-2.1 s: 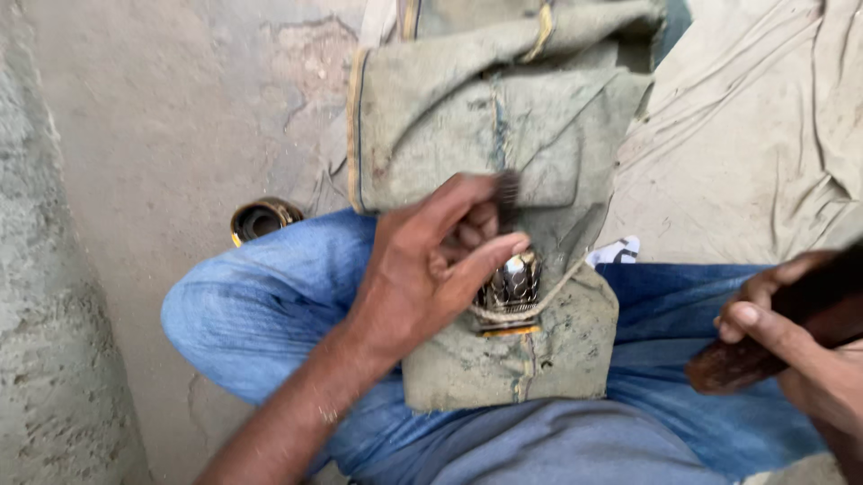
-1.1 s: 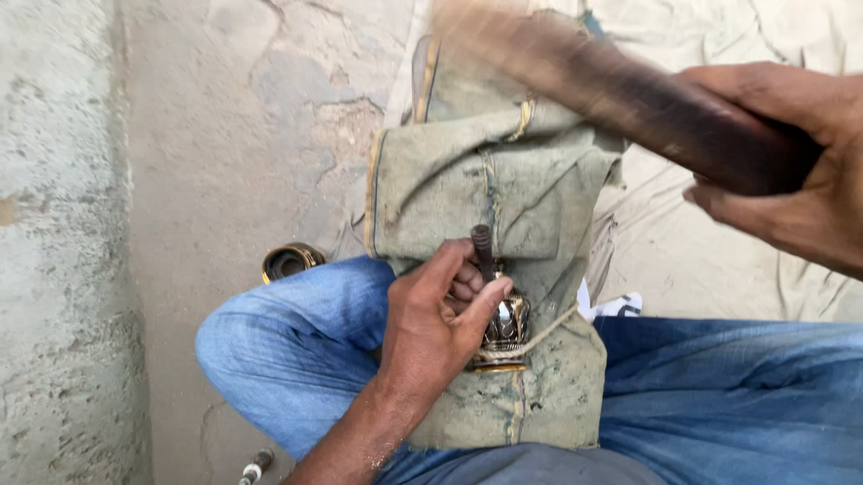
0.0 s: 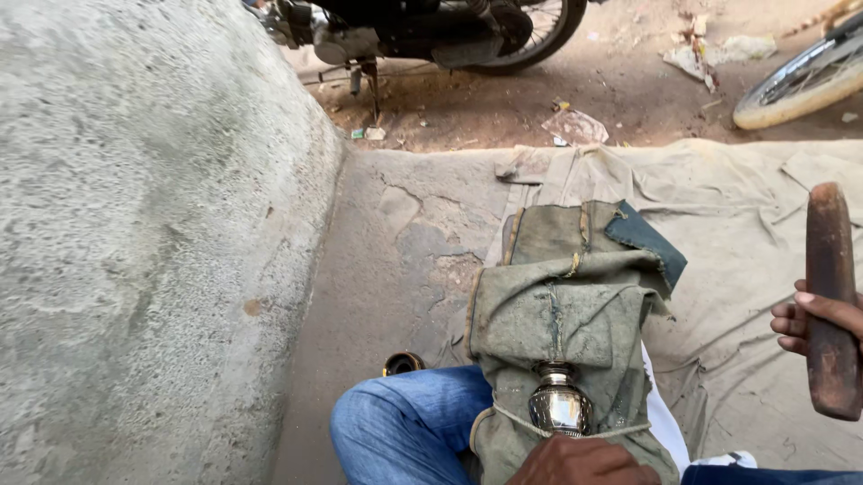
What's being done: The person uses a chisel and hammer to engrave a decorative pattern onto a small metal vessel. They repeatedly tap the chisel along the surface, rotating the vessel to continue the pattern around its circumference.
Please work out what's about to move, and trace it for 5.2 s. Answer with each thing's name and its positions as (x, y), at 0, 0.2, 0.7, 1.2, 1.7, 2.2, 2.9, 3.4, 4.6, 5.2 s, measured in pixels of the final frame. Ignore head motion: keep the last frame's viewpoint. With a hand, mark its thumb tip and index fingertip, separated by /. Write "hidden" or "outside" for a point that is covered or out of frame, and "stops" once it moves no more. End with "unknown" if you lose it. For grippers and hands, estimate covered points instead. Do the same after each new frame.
dark steel chisel: hidden hidden hidden (601, 413) (548, 365) (550, 366) (617, 380) (625, 396) (647, 417) (527, 376)
wooden mallet stick: (832, 299) (808, 285) (785, 292) (788, 297) (789, 298) outside outside outside outside outside
left hand: outside/(638, 479) (630, 480)/(628, 465) (631, 468)/(635, 449) (553, 434)/(597, 422) (566, 396)/(557, 383) (552, 398)/(553, 365) (601, 409)/(617, 358) (608, 423)/(632, 382) (609, 393)/(666, 398) (553, 400)/(534, 385)
right hand: (795, 296)/(802, 289) (786, 282)/(779, 275) (754, 292)/(755, 301) (754, 298)/(754, 311) (753, 303)/(749, 320) (815, 363)/(840, 326) outside/(824, 482) outside outside outside/(813, 466)

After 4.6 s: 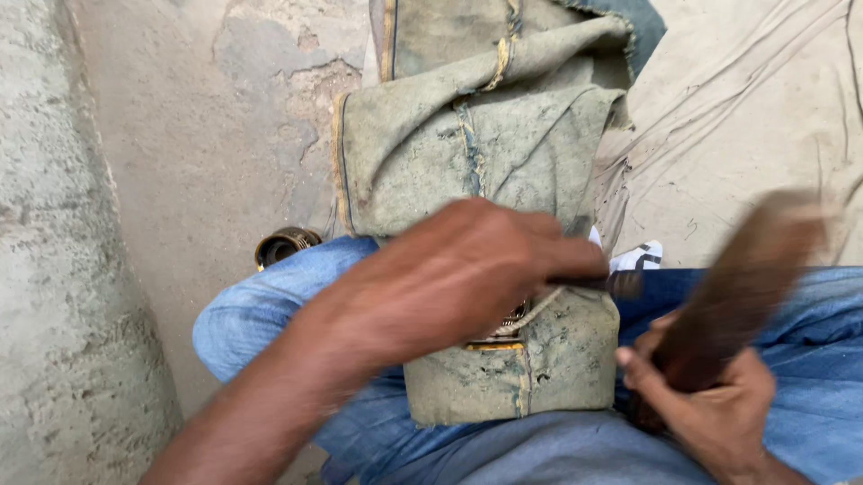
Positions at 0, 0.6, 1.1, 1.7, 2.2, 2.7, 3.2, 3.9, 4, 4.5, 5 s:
dark steel chisel: (596, 282) (443, 246) (440, 241) (462, 242) (458, 246) (435, 274) (437, 276) (431, 271) (428, 265) (453, 263) (512, 234)
wooden mallet stick: (728, 307) (804, 233) (538, 58) (626, 104) (619, 159) (549, 196) (512, 211) (534, 200) (541, 175) (727, 80) (803, 153)
left hand: (549, 259)/(620, 252) (478, 269)/(452, 254) (472, 261)/(438, 233) (489, 270)/(455, 225) (485, 270)/(450, 230) (471, 280)/(438, 280) (470, 274)/(442, 276) (465, 273)/(436, 273) (467, 271)/(438, 271) (487, 274)/(456, 238) (518, 274)/(503, 214)
right hand: (636, 354)/(658, 334) (715, 297)/(728, 262) (645, 116)/(586, 61) (700, 125)/(661, 82) (679, 144)/(641, 79) (643, 170)/(575, 124) (670, 190)/(609, 107) (644, 172)/(592, 106) (651, 172)/(598, 119) (687, 160)/(707, 84) (715, 243)/(730, 188)

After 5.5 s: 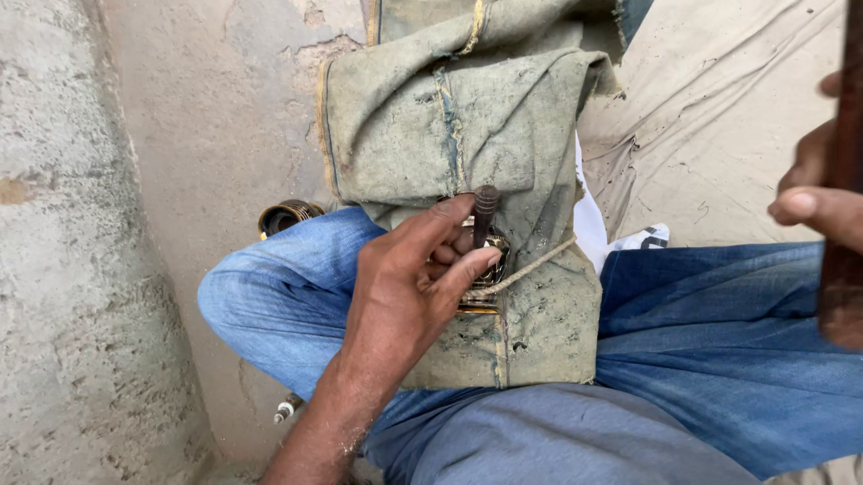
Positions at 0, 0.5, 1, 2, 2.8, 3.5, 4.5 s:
dark steel chisel: (483, 220) (499, 219) (457, 228) (446, 223) (535, 229) (545, 250) (534, 193)
wooden mallet stick: (847, 175) (759, 97) (625, 118) (570, 106) (672, 232) (641, 249) (733, 203)
left hand: (494, 260)/(477, 200) (501, 257)/(494, 193) (477, 255)/(449, 215) (475, 246)/(439, 213) (524, 261)/(530, 210) (527, 278)/(552, 230) (515, 242)/(539, 175)
right hand: (753, 197)/(778, 189) (723, 215)/(729, 170) (690, 162)/(656, 106) (637, 146)/(584, 76) (697, 305)/(709, 225) (658, 316)/(680, 251) (685, 298)/(705, 239)

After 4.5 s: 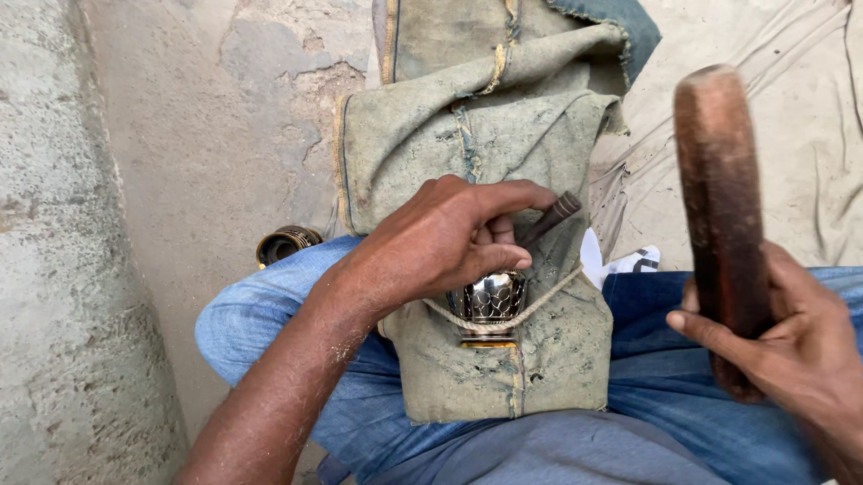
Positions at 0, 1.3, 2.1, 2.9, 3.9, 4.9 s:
dark steel chisel: (545, 224) (475, 208) (561, 240) (546, 221) (486, 206) (578, 277)
wooden mallet stick: (725, 229) (658, 70) (723, 263) (724, 253) (681, 115) (672, 310)
left hand: (527, 272)/(549, 206) (498, 245)/(474, 219) (547, 281)/(568, 226) (531, 271)/(550, 209) (502, 249)/(482, 206) (549, 296)/(593, 258)
right hand: (684, 320)/(700, 263) (655, 176)/(652, 124) (716, 336)/(741, 312) (690, 350)/(705, 296) (706, 194)/(709, 152) (648, 380)/(671, 356)

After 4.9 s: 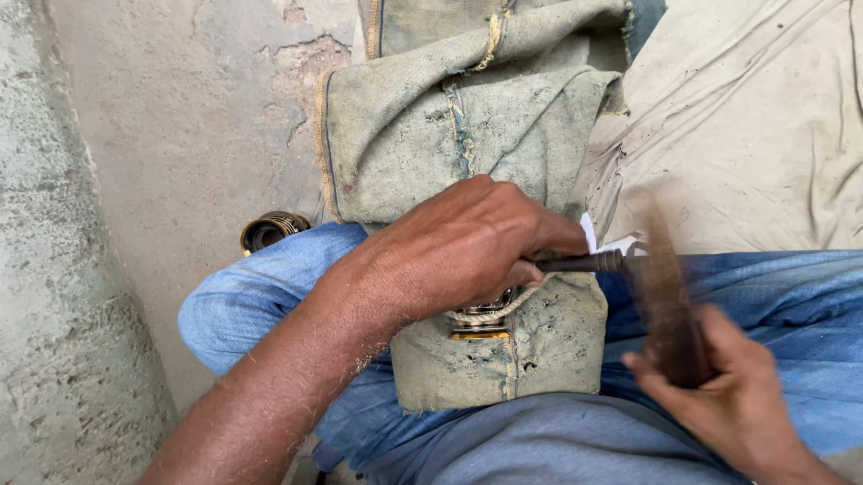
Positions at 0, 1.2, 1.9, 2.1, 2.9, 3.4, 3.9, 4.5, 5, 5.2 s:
dark steel chisel: (573, 264) (447, 228) (427, 241) (443, 238) (466, 219) (449, 192) (438, 201) (440, 210) (452, 201) (460, 204)
wooden mallet stick: (665, 294) (626, 17) (610, 86) (528, 118) (554, 70) (857, 47) (632, 57) (487, 19) (593, 43) (576, 34)
left hand: (544, 284)/(588, 244) (486, 241)/(454, 251) (470, 250)/(449, 246) (478, 251)/(456, 252) (496, 253)/(470, 237) (471, 233)/(453, 191) (468, 226)/(445, 197) (474, 232)/(448, 212) (485, 232)/(462, 200) (488, 236)/(464, 202)
right hand: (640, 363)/(663, 340) (700, 132)/(715, 74) (684, 166)/(651, 62) (685, 102)/(561, 38) (665, 130)/(580, 32) (767, 172)/(756, 76) (711, 123)/(664, 29) (665, 39)/outside (703, 60)/(589, 11) (689, 68)/outside

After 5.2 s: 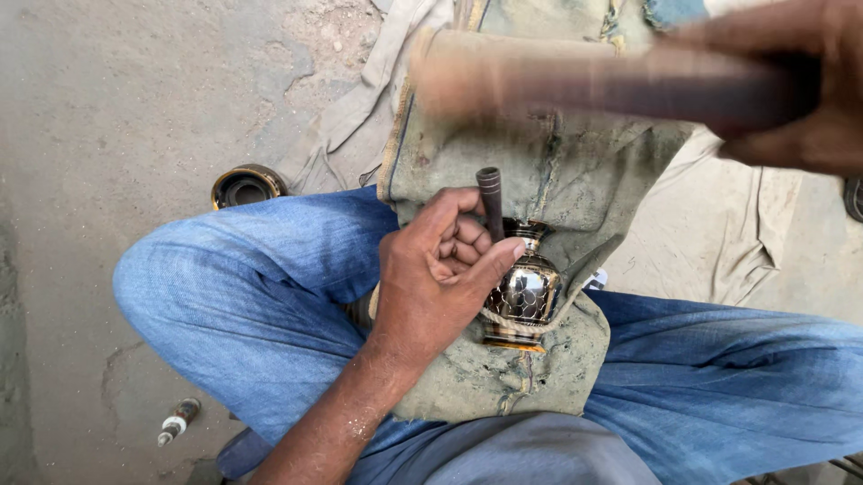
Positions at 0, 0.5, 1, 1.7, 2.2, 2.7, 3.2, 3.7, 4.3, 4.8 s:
dark steel chisel: (494, 209) (519, 222) (536, 238) (560, 272) (475, 300) (474, 314) (482, 270) (556, 216) (570, 228) (560, 225)
wooden mallet stick: (620, 81) (643, 157) (737, 145) (772, 214) (601, 387) (581, 369) (556, 346) (714, 297) (696, 203) (706, 189)
small engraved metal vase: (520, 287) (520, 287) (520, 287) (520, 287) (520, 287) (519, 287) (541, 292) stops
left hand: (516, 247)/(497, 208) (528, 262)/(516, 214) (538, 285)/(531, 221) (542, 308)/(557, 254) (479, 338)/(483, 283) (469, 338)/(474, 302) (491, 315)/(490, 265) (545, 265)/(557, 202) (549, 271)/(571, 211) (543, 270)/(557, 208)
right hand: (705, 140)/(657, 45) (718, 196)/(674, 110) (725, 250)/(724, 201) (738, 274)/(750, 234) (605, 445)/(605, 390) (516, 343)/(525, 325) (540, 379)/(563, 328) (656, 370)/(679, 326) (670, 295)/(680, 228) (659, 289)/(675, 266)

